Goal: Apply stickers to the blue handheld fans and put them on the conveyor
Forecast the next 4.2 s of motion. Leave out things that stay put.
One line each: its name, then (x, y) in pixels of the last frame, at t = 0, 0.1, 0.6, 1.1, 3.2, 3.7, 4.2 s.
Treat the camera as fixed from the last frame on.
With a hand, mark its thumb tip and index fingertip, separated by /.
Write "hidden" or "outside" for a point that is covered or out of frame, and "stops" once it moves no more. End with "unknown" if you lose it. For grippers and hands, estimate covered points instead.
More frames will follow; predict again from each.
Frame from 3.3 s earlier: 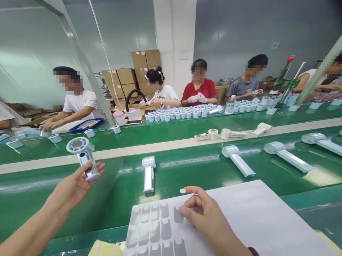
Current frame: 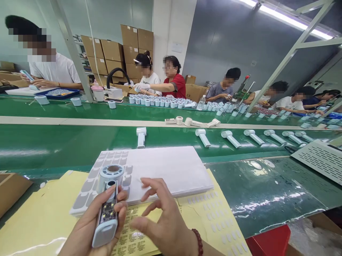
light blue handheld fan: hidden hidden hidden (113, 206) outside (22, 142) (52, 153)
right hand: (123, 225)/(136, 183) (140, 213)/(143, 211) (142, 224)/(149, 230) (103, 244)/(117, 235) unknown

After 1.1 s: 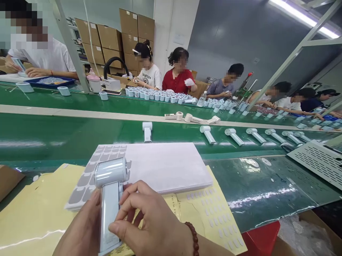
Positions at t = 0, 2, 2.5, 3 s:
light blue handheld fan: (111, 201) outside (9, 132) (43, 145)
left hand: (101, 193)/(101, 186) (28, 115)/(35, 123) unknown

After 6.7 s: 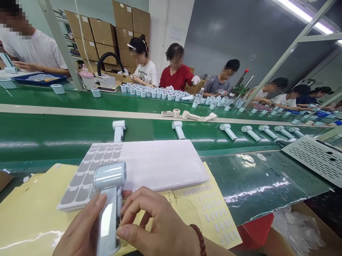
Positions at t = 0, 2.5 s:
left hand: (110, 193)/(111, 187) (86, 148)/(90, 149)
right hand: (114, 234)/(125, 235) (136, 141)/(138, 138)

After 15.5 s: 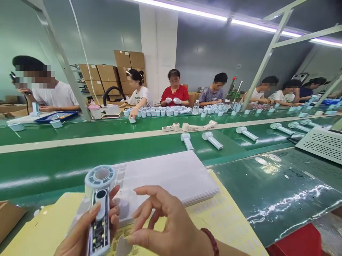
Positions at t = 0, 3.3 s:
light blue handheld fan: (100, 208) (117, 234)
left hand: (103, 208)/(110, 192) (103, 230)/(103, 227)
right hand: (117, 251)/(130, 193) outside

